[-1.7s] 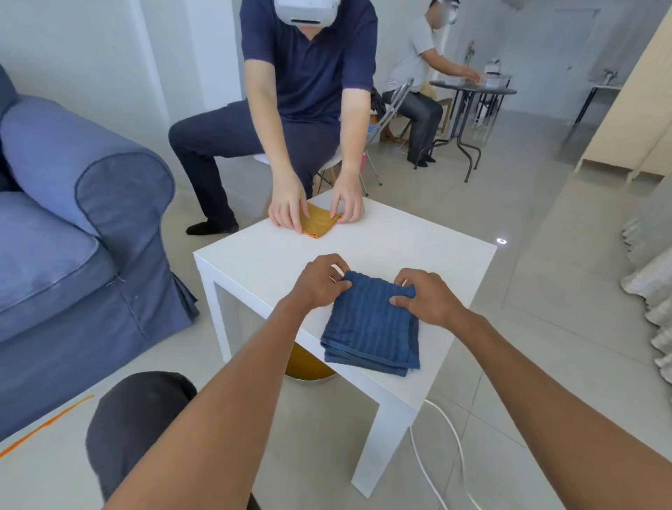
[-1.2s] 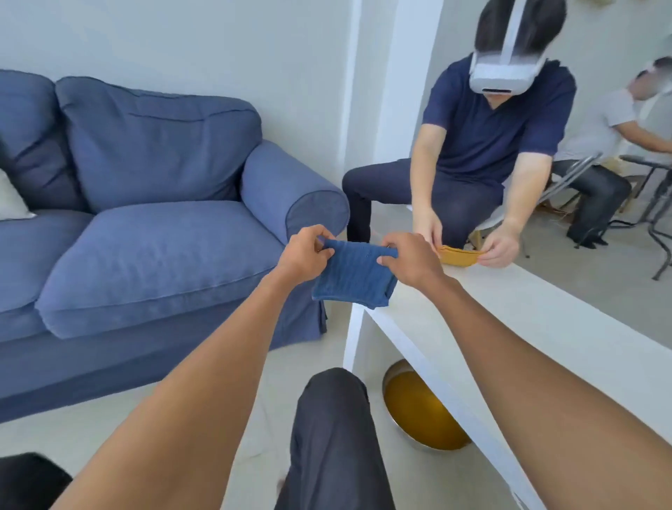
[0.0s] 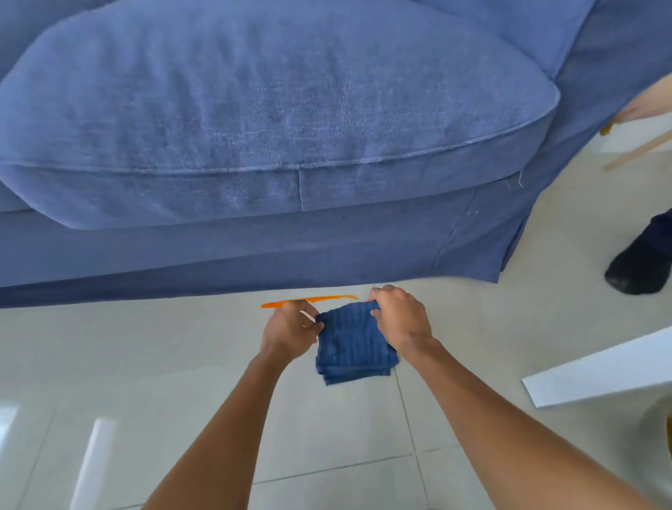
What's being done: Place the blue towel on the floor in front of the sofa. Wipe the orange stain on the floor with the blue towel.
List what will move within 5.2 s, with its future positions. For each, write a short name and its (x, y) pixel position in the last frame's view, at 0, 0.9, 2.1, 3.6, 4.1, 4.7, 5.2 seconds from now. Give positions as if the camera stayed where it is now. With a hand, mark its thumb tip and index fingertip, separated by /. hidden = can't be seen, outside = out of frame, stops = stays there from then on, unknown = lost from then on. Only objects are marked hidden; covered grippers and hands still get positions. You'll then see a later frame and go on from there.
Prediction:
folded blue towel: (355, 341) (352, 322) (346, 318) (346, 317) (341, 306) (335, 303) (327, 312)
left hand: (318, 324)/(317, 321) (273, 325)/(245, 296) (262, 338)/(233, 310) (263, 344)/(230, 312) stops
right hand: (381, 307)/(378, 308) (325, 317)/(336, 289) (315, 307)/(330, 281) (316, 316)/(324, 289) (310, 302)/(319, 277) (304, 300)/(314, 275) (297, 314)/(300, 287)

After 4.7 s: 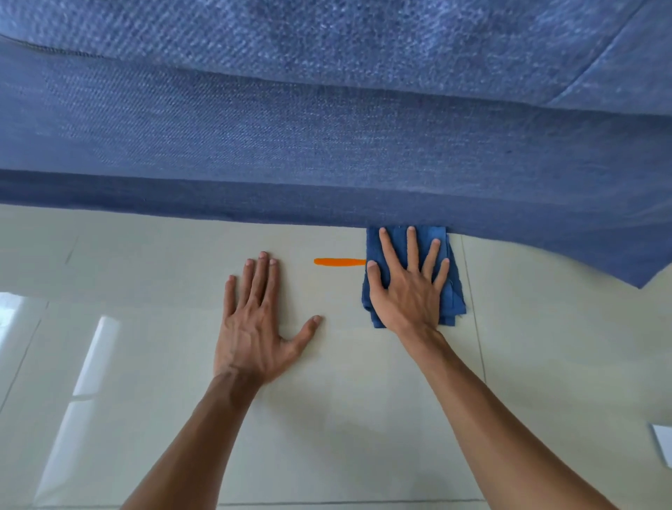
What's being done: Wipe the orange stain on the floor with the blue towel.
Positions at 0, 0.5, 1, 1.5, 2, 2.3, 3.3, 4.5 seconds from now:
folded blue towel: (412, 276) (399, 286) (382, 270) (371, 292) (363, 286) (367, 264) (341, 297) (305, 279)
left hand: (317, 313)/(271, 259) (318, 313)/(270, 257) (297, 318)/(253, 263) (294, 315)/(251, 261) (289, 314)/(253, 263) (283, 312)/(251, 264) (223, 311)/(213, 267) (233, 313)/(208, 268)
right hand: (374, 264)/(390, 232) (362, 282)/(369, 245) (345, 259)/(355, 229) (336, 295)/(335, 259) (330, 288)/(331, 253) (334, 254)/(347, 223) (309, 309)/(304, 270) (269, 291)/(268, 253)

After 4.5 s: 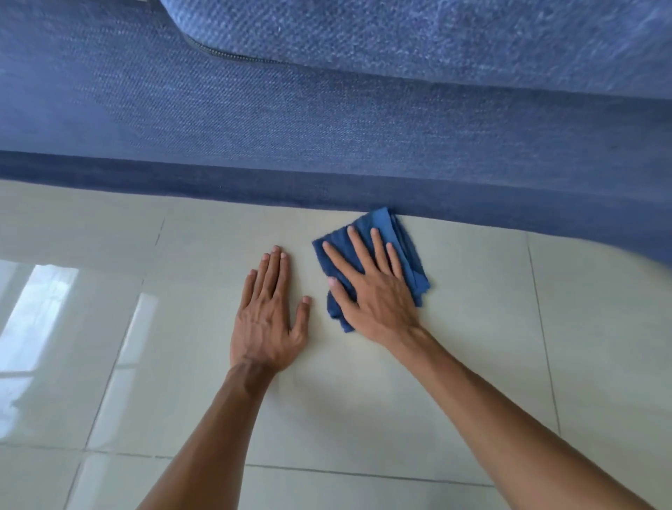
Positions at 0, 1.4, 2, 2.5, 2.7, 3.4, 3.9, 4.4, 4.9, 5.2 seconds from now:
folded blue towel: (371, 268) (394, 288) (379, 281) (470, 276) (515, 307) (503, 290) (445, 293) (434, 264) (391, 287) (377, 288)
left hand: (304, 297)/(281, 254) (305, 297)/(282, 253) (305, 296)/(281, 253) (384, 314)/(365, 272) (407, 312)/(389, 269) (389, 311)/(371, 269) (361, 304)/(341, 260) (336, 303)/(312, 261) (312, 305)/(291, 265) (305, 304)/(287, 266)
right hand: (336, 278)/(335, 241) (369, 303)/(356, 269) (355, 294)/(342, 260) (440, 272)/(446, 240) (484, 311)/(478, 275) (476, 285)/(482, 254) (415, 306)/(410, 266) (405, 265)/(410, 227) (373, 307)/(355, 270) (358, 308)/(338, 272)

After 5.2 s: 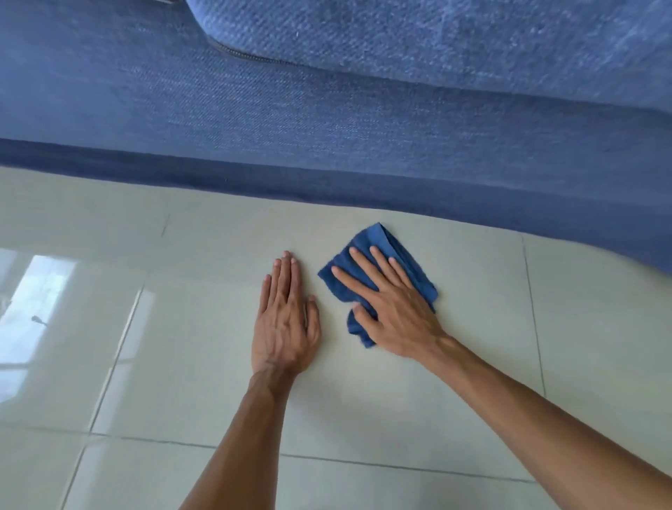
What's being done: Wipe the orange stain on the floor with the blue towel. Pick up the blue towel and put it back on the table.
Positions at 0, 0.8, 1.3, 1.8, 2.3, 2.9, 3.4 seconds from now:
folded blue towel: (377, 283) (401, 266) (434, 321) (428, 326) (552, 317) hidden hidden
left hand: (306, 296)/(289, 259) (310, 297)/(291, 259) (374, 311)/(364, 282) (397, 288)/(387, 279) (489, 292)/(495, 278) unknown
right hand: (358, 302)/(339, 266) (379, 277)/(371, 243) (410, 319)/(405, 288) (444, 281)/(447, 268) (633, 301)/(611, 297) unknown

